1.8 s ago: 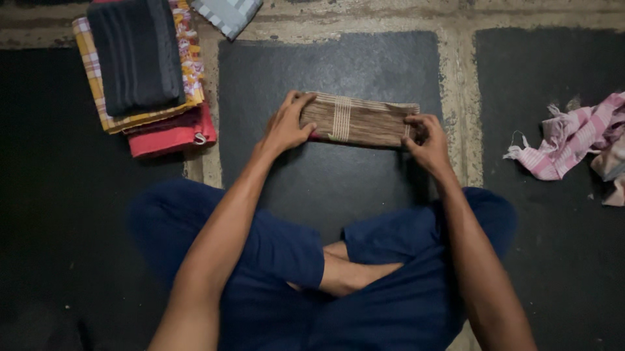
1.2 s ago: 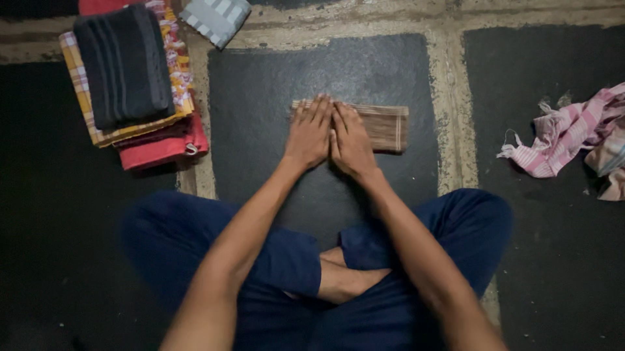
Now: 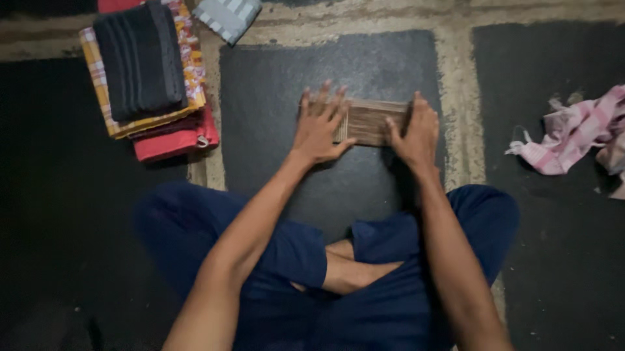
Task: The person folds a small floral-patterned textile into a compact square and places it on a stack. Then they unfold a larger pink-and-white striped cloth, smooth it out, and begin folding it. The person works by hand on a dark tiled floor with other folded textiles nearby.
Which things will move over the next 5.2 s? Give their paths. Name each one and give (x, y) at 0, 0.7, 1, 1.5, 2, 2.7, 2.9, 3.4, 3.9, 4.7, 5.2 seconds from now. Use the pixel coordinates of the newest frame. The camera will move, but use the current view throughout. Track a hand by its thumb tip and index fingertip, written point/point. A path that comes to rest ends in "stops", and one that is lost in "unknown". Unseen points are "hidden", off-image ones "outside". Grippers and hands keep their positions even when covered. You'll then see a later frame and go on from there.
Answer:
small brown floral cloth: (363, 122) (357, 122) (358, 120) (315, 112) (321, 108) (328, 112) (323, 114) (326, 115) (322, 117) (325, 116) (322, 125)
left hand: (353, 143)/(347, 96) (357, 147)/(354, 96) (351, 136)/(348, 90) (301, 93)/(316, 97) (306, 102)/(302, 95) (301, 100)/(297, 95) (305, 101)/(300, 94) (303, 103)/(298, 96) (300, 105)/(291, 87) (329, 122)/(325, 95) (303, 116)/(272, 88)
right hand: (384, 122)/(416, 94) (395, 133)/(424, 105) (386, 124)/(389, 102) (323, 117)/(321, 91) (319, 130)/(323, 109) (336, 147)/(360, 108) (334, 138)/(353, 115) (352, 133)/(358, 122) (347, 134)/(344, 122) (318, 127)/(328, 93) (345, 130)/(369, 95)

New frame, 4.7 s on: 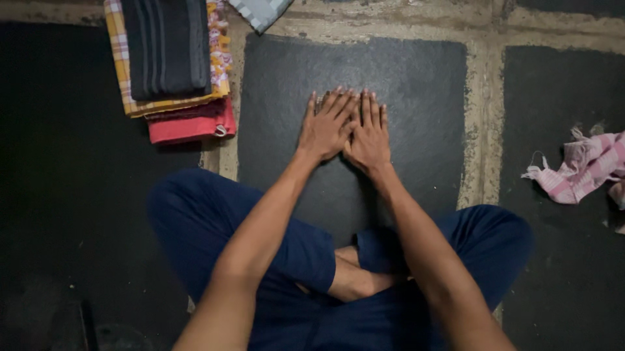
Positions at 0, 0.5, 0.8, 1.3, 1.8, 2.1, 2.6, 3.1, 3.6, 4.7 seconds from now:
small brown floral cloth: (352, 117) (347, 125) (351, 124) (363, 123) (366, 152) (360, 141) (358, 140) (358, 140) (354, 137) (350, 136)
left hand: (356, 124)/(354, 97) (331, 115)/(303, 84) (341, 119)/(317, 115) (355, 113)/(344, 102) (359, 182)/(358, 170) (356, 178)/(356, 165) (349, 167)/(341, 153) (344, 168)/(343, 161) (345, 195)/(344, 166) (337, 162)/(334, 158)
right hand: (343, 128)/(357, 95) (369, 134)/(398, 101) (389, 160)/(409, 141) (389, 160)/(405, 143) (407, 160)/(409, 146) (376, 164)/(378, 157) (374, 172)/(372, 156) (376, 169)/(372, 162) (343, 150)/(340, 122) (338, 147)/(336, 120)

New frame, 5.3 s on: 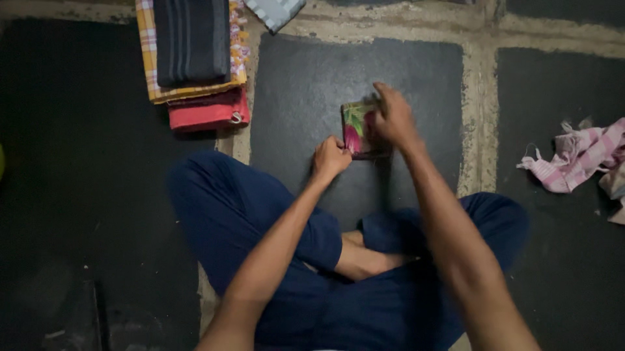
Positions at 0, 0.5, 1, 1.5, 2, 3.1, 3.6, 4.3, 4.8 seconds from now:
small brown floral cloth: (363, 129) (370, 135) (360, 135) (305, 40) outside outside outside stops
peach cloth with blue stripes: (614, 181) (614, 181) (614, 181) (614, 181) (614, 181) (614, 181) (614, 181) (614, 181) outside
left hand: (346, 150)/(340, 145) (353, 150)/(340, 143) (353, 137)/(347, 127) (301, 104)/(282, 87) (300, 106)/(277, 86) (301, 103)/(281, 83) (306, 112)/(287, 95) (418, 192)/(435, 135) (413, 192)/(431, 136)
right hand: (377, 108)/(375, 81) (375, 123)/(381, 107) (360, 143)/(375, 109) (316, 50)/(316, 21) (263, 20)/outside (261, 23)/(266, 5) (406, 130)/(409, 104) (438, 146)/(450, 123) (623, 147)/outside

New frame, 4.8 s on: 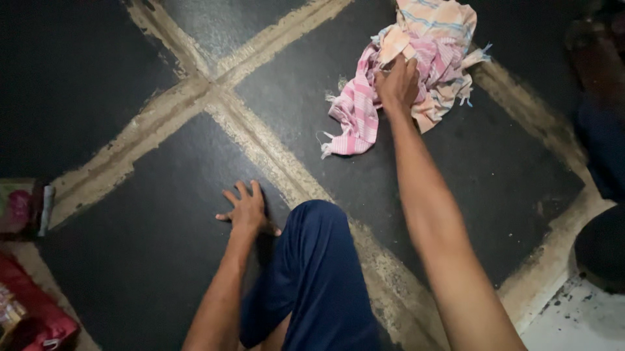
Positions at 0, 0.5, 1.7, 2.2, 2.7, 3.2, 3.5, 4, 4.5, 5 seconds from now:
pink-and-white striped cloth: (366, 98) (366, 98) (332, 84) (295, 118) (221, 204) (213, 207) (207, 213) (218, 195) (230, 181) (208, 196)
peach cloth with blue stripes: (435, 49) (426, 54) (414, 88) stops
left hand: (279, 234)/(254, 181) (273, 214)/(256, 182) (317, 146)/(319, 137) (241, 154)/(240, 143) (121, 285)/(121, 288) (141, 275)/(119, 264) (122, 272)/(107, 266) (105, 296)/(92, 292) (66, 288)/(65, 279) (98, 282)/(91, 280)
right hand: (380, 75)/(396, 62) (450, 85)/(454, 86) (324, 124)/(319, 116) (338, 129)/(331, 102) (259, 188)/(265, 184) (198, 170)/(184, 167) (210, 181)/(198, 174) (244, 159)/(233, 152) (257, 114)/(255, 108) (237, 178)/(216, 170)

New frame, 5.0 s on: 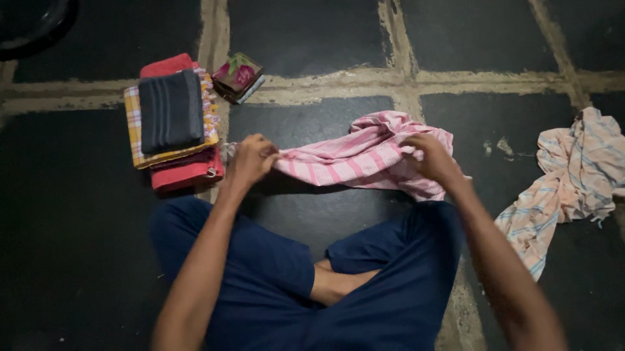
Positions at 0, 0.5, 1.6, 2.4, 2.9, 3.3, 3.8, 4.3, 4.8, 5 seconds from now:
pink-and-white striped cloth: (366, 158) (373, 158) (404, 19) (385, 119) (377, 133) stops
left hand: (276, 157)/(274, 152) (266, 167)/(268, 160) unknown
right hand: (407, 159)/(400, 143) (401, 190)/(402, 180) (547, 31)/(553, 15) (481, 184)/(481, 166) (393, 189)/(399, 176) (376, 212)/(391, 175) (373, 200)/(389, 169) (313, 182)/(322, 162) (187, 143)/(197, 135) (179, 141)/(187, 137)

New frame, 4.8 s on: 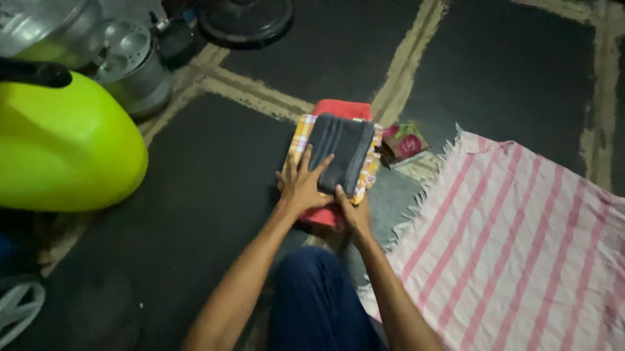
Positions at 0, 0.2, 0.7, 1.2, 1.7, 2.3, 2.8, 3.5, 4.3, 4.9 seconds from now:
small brown floral cloth: (403, 142) (403, 142) (411, 150) (408, 152) (395, 111) (383, 121) stops
pink-and-white striped cloth: (508, 253) (508, 253) (508, 253) (508, 253) (508, 253) (508, 253) (508, 253) (508, 253) (544, 292) (540, 286)
stack of folded towels: (333, 158) (332, 152) (324, 145) stops
small grey checked cloth: (411, 160) (411, 160) (426, 168) (420, 141) (414, 115) hidden hidden hidden hidden hidden
left hand: (333, 203)/(331, 156) (329, 196)/(326, 151) (316, 200)/(321, 147) (318, 202)/(319, 149) (318, 202)/(320, 150) (317, 201)/(321, 145) (411, 203)/(414, 189) (478, 232)/(471, 197) stops
right hand: (340, 188)/(348, 182) (334, 183)/(339, 179) (407, 161)/(431, 167) (410, 154)/(427, 159) (397, 124)/(418, 108) (446, 241)/(467, 220) (478, 302)/(501, 280) (489, 284)/(507, 266) (500, 171)/(501, 154) (488, 169)/(493, 161)

